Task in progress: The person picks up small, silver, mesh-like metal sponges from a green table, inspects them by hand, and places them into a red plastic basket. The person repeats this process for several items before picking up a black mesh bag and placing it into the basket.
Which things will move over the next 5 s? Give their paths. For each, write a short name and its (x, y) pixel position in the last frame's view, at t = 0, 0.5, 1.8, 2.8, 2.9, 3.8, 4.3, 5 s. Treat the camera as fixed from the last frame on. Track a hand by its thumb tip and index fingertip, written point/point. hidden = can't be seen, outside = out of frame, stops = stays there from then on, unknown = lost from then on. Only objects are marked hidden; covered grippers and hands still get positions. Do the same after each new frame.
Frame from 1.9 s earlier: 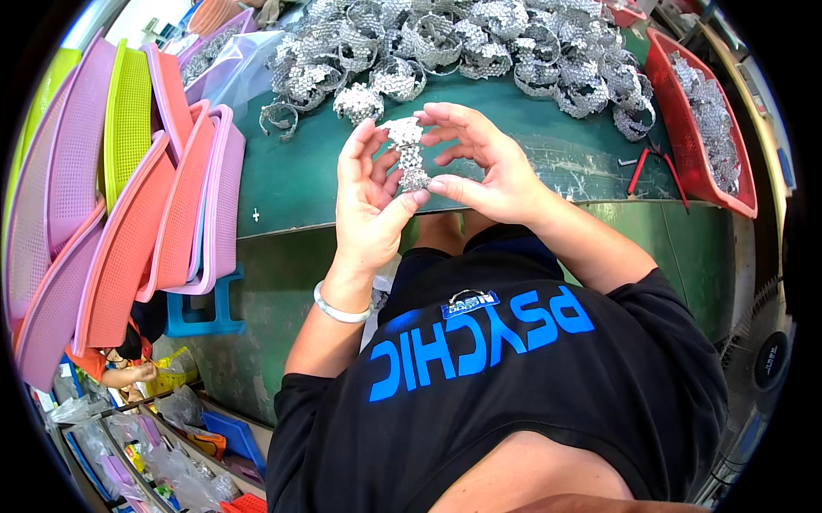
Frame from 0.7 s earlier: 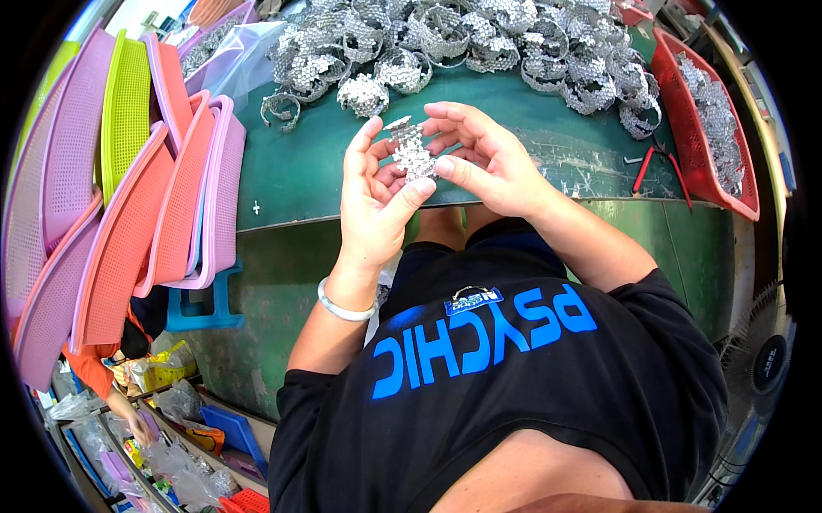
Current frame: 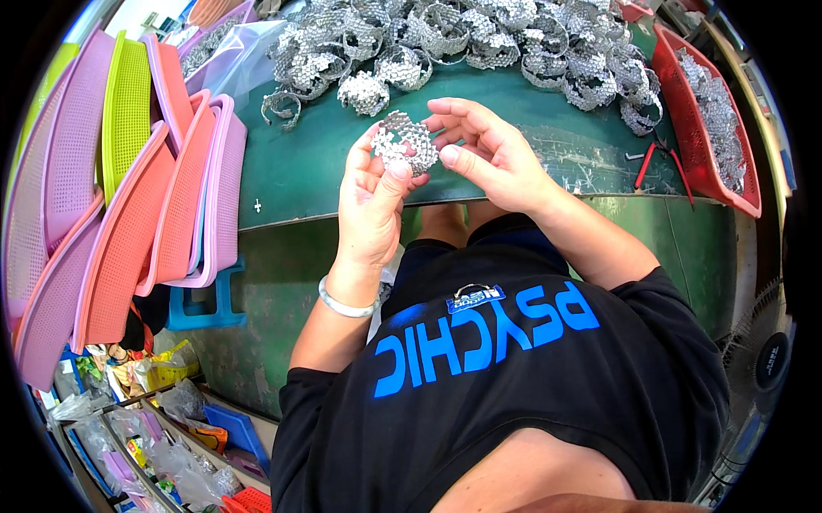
left hand: (402, 161)/(387, 126) (381, 154)/(391, 130) (358, 150)/(398, 149) (399, 158)/(387, 142) (396, 157)/(391, 143) (367, 158)/(392, 136) (417, 182)/(390, 122) (433, 172)/(377, 118)
right hand: (445, 155)/(430, 107) (442, 164)/(429, 106) (430, 165)/(428, 108) (434, 159)/(430, 108) (435, 159)/(430, 108) (435, 177)/(415, 142) (432, 152)/(417, 96) (433, 120)/(421, 105)

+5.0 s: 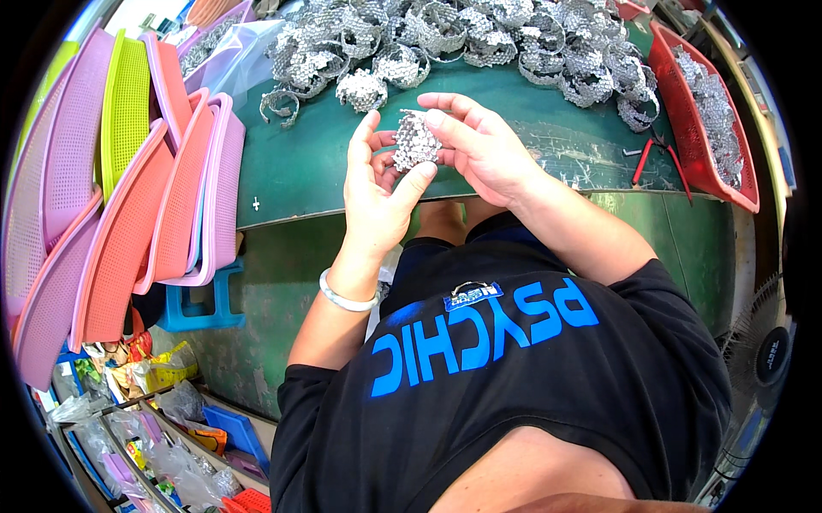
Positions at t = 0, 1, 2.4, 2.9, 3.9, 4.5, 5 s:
silver metal mesh cuff: (415, 142) (430, 117) (385, 132) (381, 141) (361, 172) (350, 291) hidden
left hand: (431, 167)/(376, 115) (412, 163)/(410, 148) (392, 153)/(381, 127) (375, 163)/(388, 126) (349, 202)/(366, 131) (361, 297)/(337, 289) (366, 269)/(354, 260)
right hand: (432, 116)/(419, 101) (434, 137)/(450, 79) (427, 190)/(415, 154) (421, 217)/(404, 198) (415, 250)/(398, 244) (433, 200)/(414, 195) (428, 134)/(412, 108)

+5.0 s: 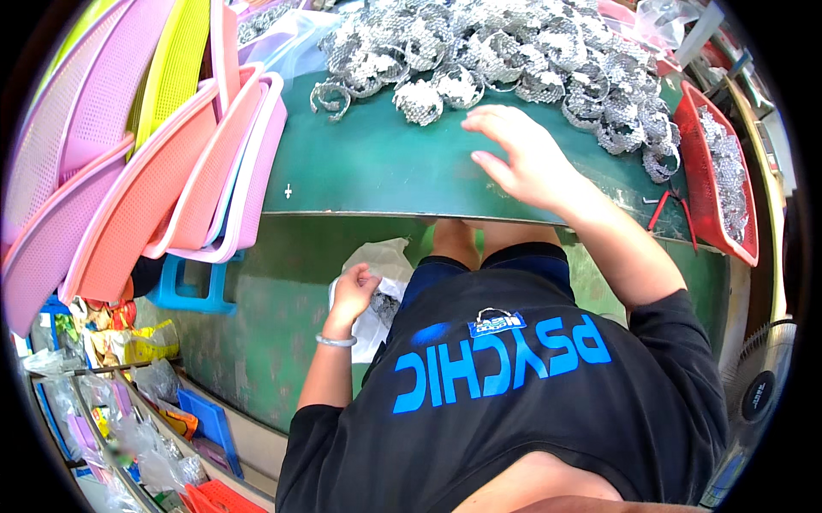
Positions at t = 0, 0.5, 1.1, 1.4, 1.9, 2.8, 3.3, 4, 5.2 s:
silver metal mesh cuff: hidden (421, 34) (436, 31) (441, 100) (465, 125) (486, 132) (489, 123) (486, 128) (511, 141)
left hand: (380, 278)/(367, 267) (424, 257)/(420, 232) (425, 230)/(424, 200) (433, 137)/(415, 104) (482, 162)/(444, 104) (478, 171)/(468, 100) (489, 175)/(448, 93) (502, 157)/(461, 108) (503, 176)/(487, 86)
right hand: (480, 155)/(470, 127) (437, 43)/(427, 20) (455, 41)/(446, 13) (475, 133)/(463, 86) (496, 158)/(499, 95) (509, 146)/(497, 92) (512, 157)/(507, 83) (507, 171)/(513, 84) (522, 175)/(525, 102)

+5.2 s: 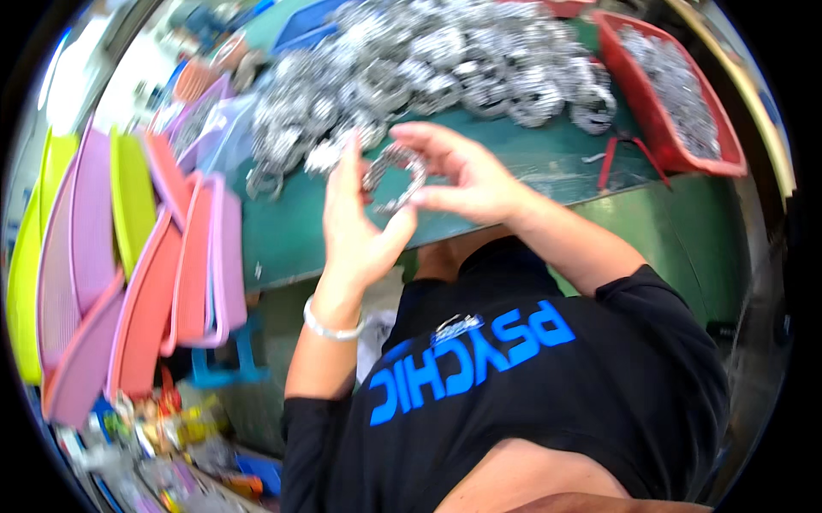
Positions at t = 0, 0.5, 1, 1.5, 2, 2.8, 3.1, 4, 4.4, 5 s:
silver metal mesh cuff: (393, 178) (638, 34) hidden hidden hidden hidden hidden hidden hidden hidden
silver metal mesh cuff: hidden hidden hidden (368, 90) (375, 76) (384, 14) (359, 18) hidden hidden hidden
silver metal mesh cuff: hidden hidden hidden hidden hidden hidden hidden (361, 52) (350, 55) (292, 136)
left hand: (401, 211)/(350, 141) (402, 224)/(387, 173) (396, 230)/(383, 187) (376, 250)/(360, 212) (374, 250)/(361, 217) (380, 253)/(366, 220) (376, 258)/(360, 227) (376, 257)/(363, 223) (380, 259)/(363, 227) (318, 208)/(319, 181)
right hand: (414, 205)/(393, 134) (633, 37)/(640, 6) (602, 1)/outside (385, 114)/(375, 90) (391, 82)/(384, 62) (389, 10)/outside (374, 15)/(361, 5) (383, 20)/outside (374, 59)/(339, 51) (331, 129)/(268, 114)

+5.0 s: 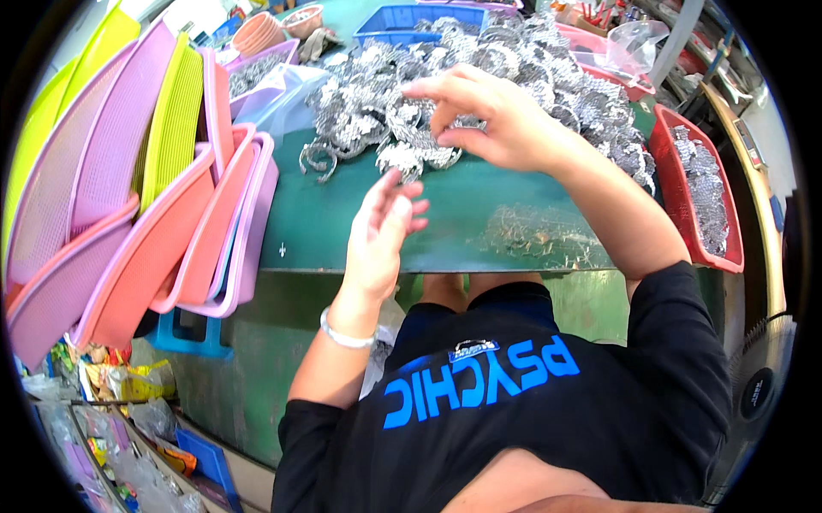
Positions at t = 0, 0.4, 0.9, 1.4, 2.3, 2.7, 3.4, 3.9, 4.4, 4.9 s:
silver metal mesh cuff: (414, 122) (428, 190) (434, 199) (425, 197) (410, 217) (409, 223) (412, 221) (420, 213) stops
left hand: (403, 201)/(401, 175) (429, 207)/(414, 161) (404, 208)/(427, 173) (372, 198)/(423, 179) (374, 193)/(438, 188) (382, 198)/(431, 202) (387, 197)/(442, 192) (387, 196)/(444, 194) (385, 196)/(442, 198) (378, 193)/(430, 195)
right hand: (451, 132)/(407, 89) (460, 216)/(444, 154) (460, 233)/(459, 153) (461, 235)/(463, 156) (462, 236)/(455, 171) (458, 243)/(448, 185) (457, 243)/(451, 194) (459, 227)/(454, 181) stops

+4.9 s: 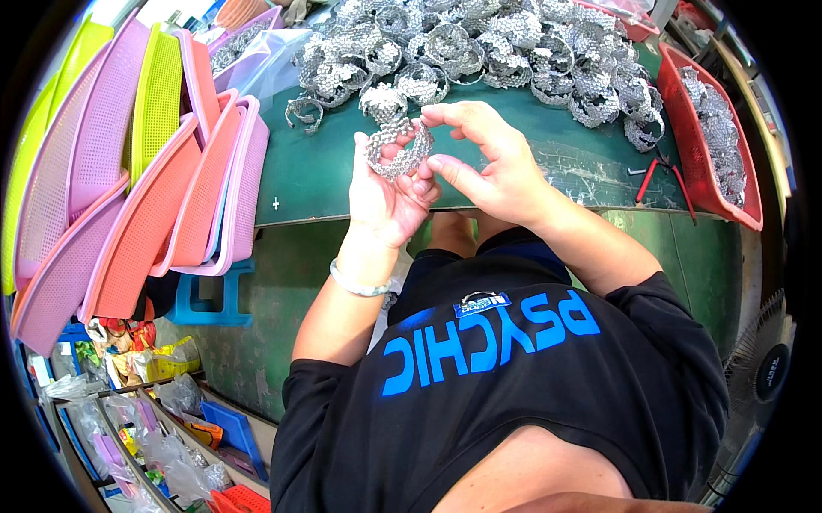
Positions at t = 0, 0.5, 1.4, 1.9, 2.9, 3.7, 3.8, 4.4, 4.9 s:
silver metal mesh cuff: (398, 147) (397, 147) (406, 136) (412, 134) (728, 84) hidden hidden hidden hidden
silver metal mesh cuff: hidden hidden hidden hidden hidden (446, 10) outside (435, 157) (434, 142)
left hand: (357, 135)/(408, 130) (351, 133)/(411, 124) (358, 136)/(395, 122) (364, 139)/(388, 120) (436, 172)/(445, 147) (436, 196)/(440, 176) (432, 196)/(436, 175) (419, 156)/(426, 139) (443, 181)/(433, 149)
right hand: (442, 158)/(428, 110) (442, 159)/(428, 110) (436, 163)/(433, 104) (435, 163)/(436, 103) (723, 86)/(740, 80) (457, 33)/(445, 16) (458, 21)/(445, 7) (433, 132)/(394, 102) (456, 174)/(442, 103)

